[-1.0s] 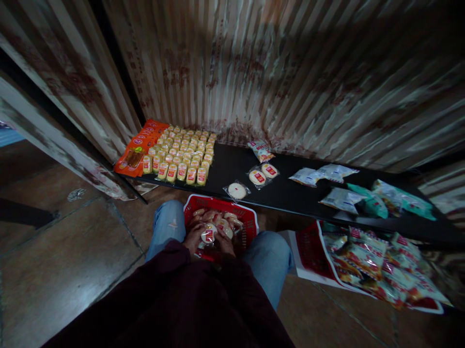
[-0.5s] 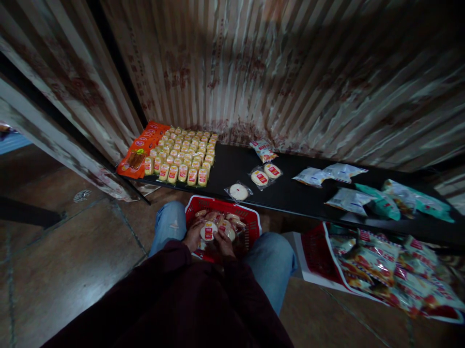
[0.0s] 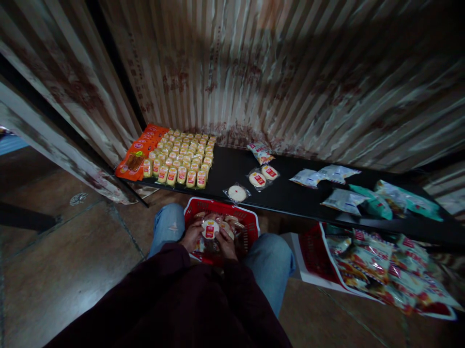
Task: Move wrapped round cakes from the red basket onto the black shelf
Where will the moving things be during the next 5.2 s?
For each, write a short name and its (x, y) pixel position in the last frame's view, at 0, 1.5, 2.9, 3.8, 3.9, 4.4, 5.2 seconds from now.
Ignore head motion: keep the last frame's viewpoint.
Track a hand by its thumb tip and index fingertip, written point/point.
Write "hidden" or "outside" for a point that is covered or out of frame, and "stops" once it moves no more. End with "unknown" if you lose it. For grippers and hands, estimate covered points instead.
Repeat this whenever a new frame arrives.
wrapped round white cake with red label: (210, 229) (212, 206) (226, 176) (227, 168) (227, 167) (227, 162) (227, 155)
left hand: (207, 231)/(208, 224) (206, 209)/(204, 202) (216, 187)/(219, 179) (222, 175)/(222, 169) (222, 175)/(222, 169) (225, 170)/(225, 166) (227, 163)/(227, 159)
right hand: (216, 232)/(215, 228) (217, 212)/(222, 203) (232, 182)/(235, 177) (232, 175)/(234, 171) (231, 175)/(233, 170) (231, 170)/(233, 166) (231, 163)/(232, 159)

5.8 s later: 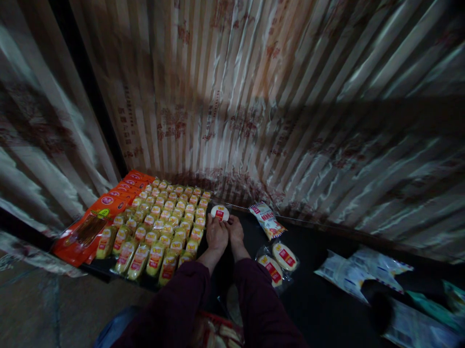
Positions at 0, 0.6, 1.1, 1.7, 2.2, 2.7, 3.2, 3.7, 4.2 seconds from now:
wrapped round white cake with red label: (219, 214) (218, 208) stops
right hand: (225, 222)/(227, 217) (222, 215)/(225, 211) (222, 213)/(224, 209) (222, 212)/(223, 208) (222, 213)/(223, 209) (223, 214)/(226, 210) (228, 226)/(227, 221) (228, 251)/(220, 245) (237, 294)/(232, 280)

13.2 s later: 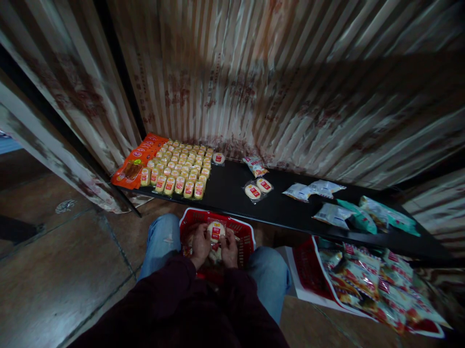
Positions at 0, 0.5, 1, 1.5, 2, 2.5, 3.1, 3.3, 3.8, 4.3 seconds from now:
wrapped round white cake with red label: (216, 231) (217, 224) (220, 215) (221, 204) (221, 198) (222, 190) (223, 183) (223, 181) (226, 176) (226, 170)
left hand: (207, 233)/(209, 227) (209, 224)/(212, 219) (210, 219)/(213, 212) (212, 210)/(214, 205) (211, 208)/(215, 199) (213, 201)/(217, 192) (216, 193)/(217, 185) (216, 191)/(217, 184) (221, 186)/(222, 179) (224, 179)/(223, 174)
right hand: (222, 235)/(224, 229) (224, 229)/(225, 225) (227, 220)/(228, 215) (228, 210)/(228, 205) (228, 203)/(228, 198) (229, 196)/(228, 191) (230, 189)/(229, 186) (230, 187)/(229, 184) (232, 182)/(231, 179) (231, 176)/(231, 174)

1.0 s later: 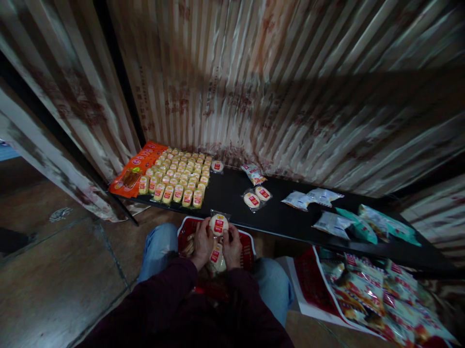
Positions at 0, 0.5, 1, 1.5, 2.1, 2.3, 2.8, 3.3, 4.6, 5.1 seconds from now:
wrapped round white cake with red label: (219, 224) (220, 214) (220, 207) (221, 199) (221, 191) (221, 189) (224, 184) (224, 178) (221, 172) (219, 171)
left hand: (208, 228)/(212, 221) (210, 219)/(213, 214) (210, 217)/(214, 207) (212, 210)/(215, 200) (214, 201)/(215, 193) (215, 199)/(216, 192) (219, 194)/(220, 187) (222, 187)/(222, 182) (223, 179)/(221, 176) (223, 179)/(225, 176)
right hand: (226, 230)/(226, 224) (226, 219)/(227, 213) (226, 212)/(226, 207) (228, 204)/(227, 200) (228, 198)/(227, 194) (228, 195)/(228, 192) (230, 190)/(230, 187) (229, 184)/(229, 181) (226, 176)/(226, 175) (224, 175)/(224, 173)

